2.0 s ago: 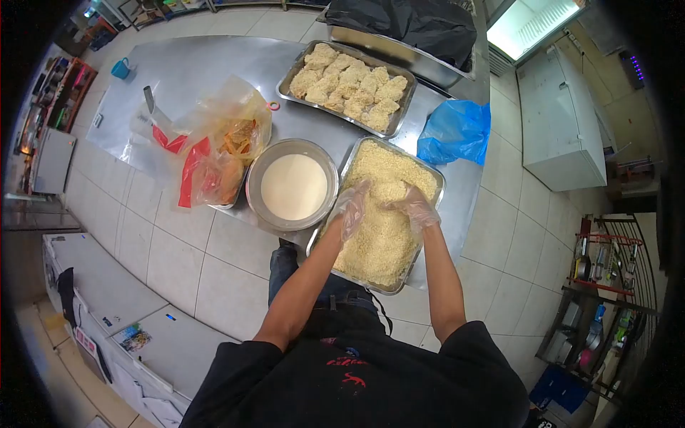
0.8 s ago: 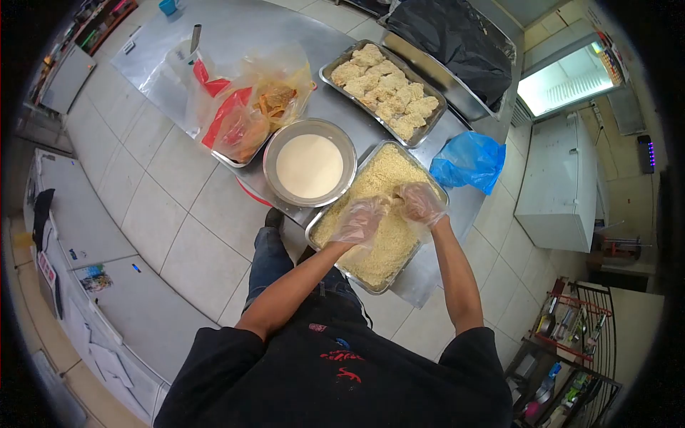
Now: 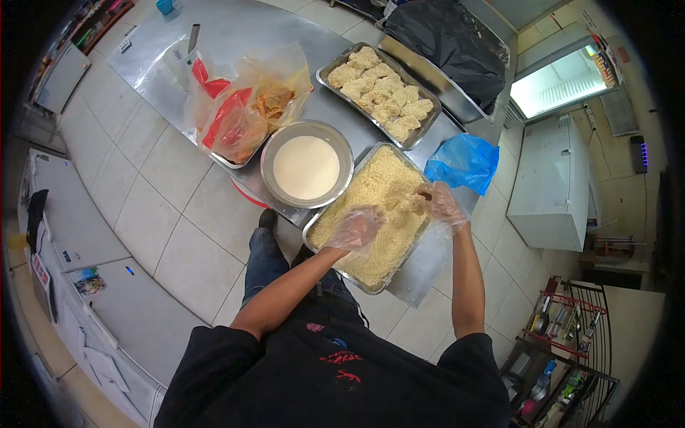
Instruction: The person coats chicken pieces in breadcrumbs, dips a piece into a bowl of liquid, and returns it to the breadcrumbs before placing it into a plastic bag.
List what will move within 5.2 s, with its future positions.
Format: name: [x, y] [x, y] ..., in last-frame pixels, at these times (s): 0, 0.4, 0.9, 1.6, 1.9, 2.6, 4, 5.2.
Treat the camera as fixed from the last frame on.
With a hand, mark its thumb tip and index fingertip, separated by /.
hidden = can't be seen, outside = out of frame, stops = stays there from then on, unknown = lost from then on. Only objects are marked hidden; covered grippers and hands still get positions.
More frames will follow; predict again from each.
breaded chicken piece: [408, 203] [418, 196] [417, 154] [381, 79] [373, 67] stops
clear plastic bag with red band: [232, 125] [232, 125] [232, 125] [232, 125] [232, 125] [243, 123] [254, 125] [245, 125]
left hand: [380, 220]/[379, 215] [392, 222]/[386, 217] [359, 244]/[372, 224] [158, 196]/[176, 204] [148, 167]/[168, 176] [127, 172]/[153, 172] [156, 139]/[176, 136] [151, 155]/[169, 143]
right hand: [420, 202]/[418, 195] [428, 195]/[429, 193] [430, 146]/[432, 147] [393, 62]/[395, 62] [335, 54]/[335, 55] [231, 139]/[237, 138] [250, 135]/[250, 127] [239, 134]/[243, 128]

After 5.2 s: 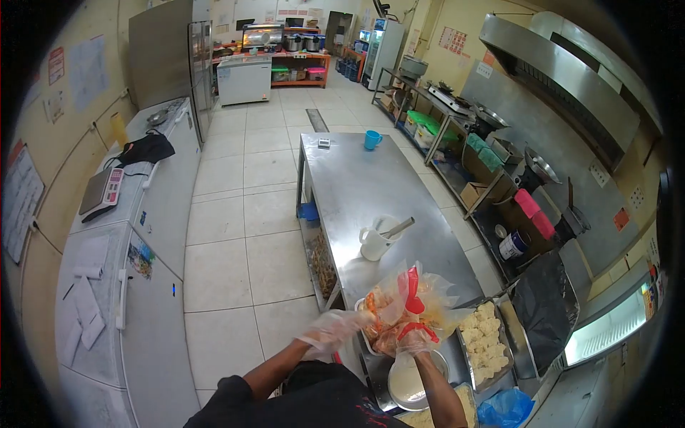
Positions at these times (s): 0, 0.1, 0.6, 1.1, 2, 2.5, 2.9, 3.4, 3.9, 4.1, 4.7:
chicken piece: hidden hidden hidden hidden [418, 340] [445, 331] [438, 322] [432, 322] [425, 332] [427, 333] [440, 355]
left hand: [357, 323]/[369, 321] [382, 350]/[391, 336] [400, 348]/[400, 337] [395, 344]/[396, 337] [408, 347]/[407, 332] [403, 347]/[401, 338] [428, 328]/[434, 317] [425, 323]/[427, 313] [425, 329]/[427, 319] [428, 329]/[429, 321] [425, 353]/[433, 341]
right hand: [397, 337]/[400, 333] [395, 337]/[398, 334] [402, 339]/[411, 341] [400, 350]/[400, 348] [420, 342]/[422, 337] [447, 327]/[445, 327] [444, 325]/[442, 316] [445, 328]/[450, 322] [437, 340]/[439, 336] [440, 343]/[441, 344] [456, 365]/[459, 366]

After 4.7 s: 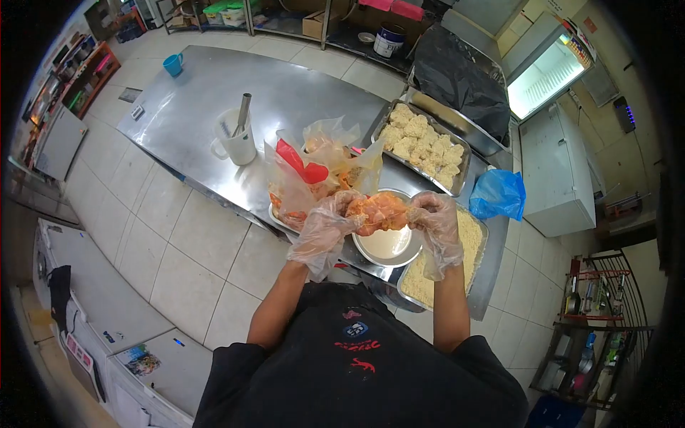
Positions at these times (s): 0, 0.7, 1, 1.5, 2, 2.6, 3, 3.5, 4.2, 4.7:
chicken piece: [380, 212] [385, 218] [386, 229] [380, 248] [384, 229] [387, 220] [392, 229] [432, 245] [431, 274] [431, 274]
left hand: [361, 222]/[360, 201] [343, 227]/[339, 216] [318, 237]/[318, 227] [307, 229]/[306, 220] [294, 234]/[294, 225] [260, 225]/[275, 228] [259, 210]/[279, 224] [332, 201]/[363, 218] [459, 242]/[449, 231] [451, 238]/[452, 230]
right hand: [408, 212]/[411, 208] [390, 217]/[395, 222] [390, 232]/[389, 230] [388, 249]/[393, 251] [391, 212]/[396, 211] [399, 214]/[400, 217] [398, 225]/[402, 229] [454, 254]/[450, 254] [468, 264]/[461, 272] [470, 241]/[461, 241]

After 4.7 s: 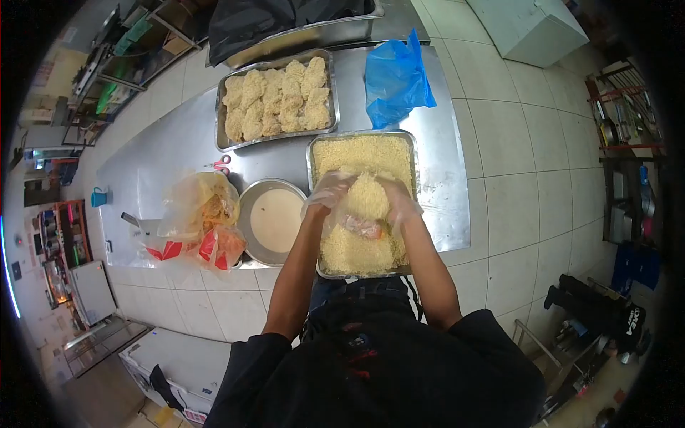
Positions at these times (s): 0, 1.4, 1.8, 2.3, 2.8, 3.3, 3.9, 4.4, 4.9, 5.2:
chicken piece: [362, 227] [364, 226] [364, 223] [363, 222] [377, 207] [373, 189] [374, 216] [371, 205] [356, 191] [361, 188]
left hand: [347, 187]/[350, 172] [353, 178]/[355, 169] [331, 179]/[333, 178] [347, 225]/[328, 211] [354, 201]/[340, 184] [342, 167]/[341, 150] [351, 166]/[340, 167] [334, 179]/[338, 172] [334, 200]/[336, 200] [346, 213]/[343, 207]
right hand: [374, 177]/[369, 178] [340, 226]/[352, 196] [344, 230]/[342, 201] [351, 191]/[360, 167] [383, 204]/[366, 191] [370, 193]/[381, 183] [367, 162]/[362, 158] [341, 204]/[357, 172] [330, 180]/[327, 154] [331, 180]/[333, 157]

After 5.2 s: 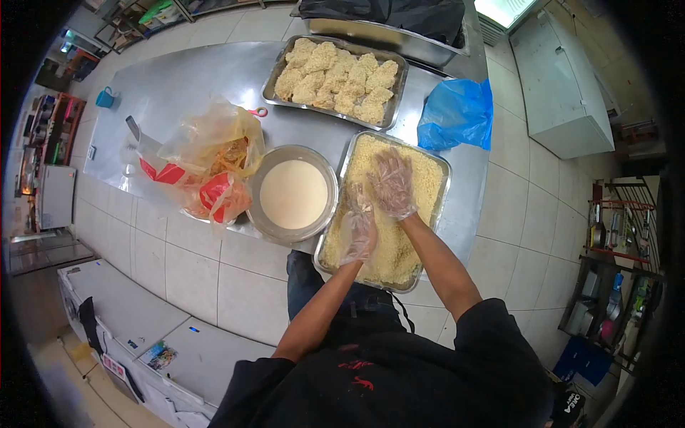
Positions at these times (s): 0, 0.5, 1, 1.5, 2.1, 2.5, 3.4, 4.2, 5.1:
chicken piece: [390, 196] [399, 213] [395, 215] [393, 222] [398, 213] [391, 207] [409, 187] [402, 202] [407, 181]
left hand: [371, 213]/[367, 206] [377, 200]/[364, 184] [384, 179]/[376, 162] [397, 164]/[384, 166] [377, 175]/[378, 175] [368, 178]/[363, 170] [392, 196]/[390, 191] [384, 189]/[386, 192] [384, 225]/[385, 215]
right hand: [369, 175]/[379, 155] [391, 194]/[390, 194] [391, 218]/[393, 209] [407, 161]/[398, 163] [374, 204]/[397, 179] [372, 211]/[377, 182] [399, 191]/[403, 170] [391, 211]/[388, 195] [412, 191]/[412, 175]

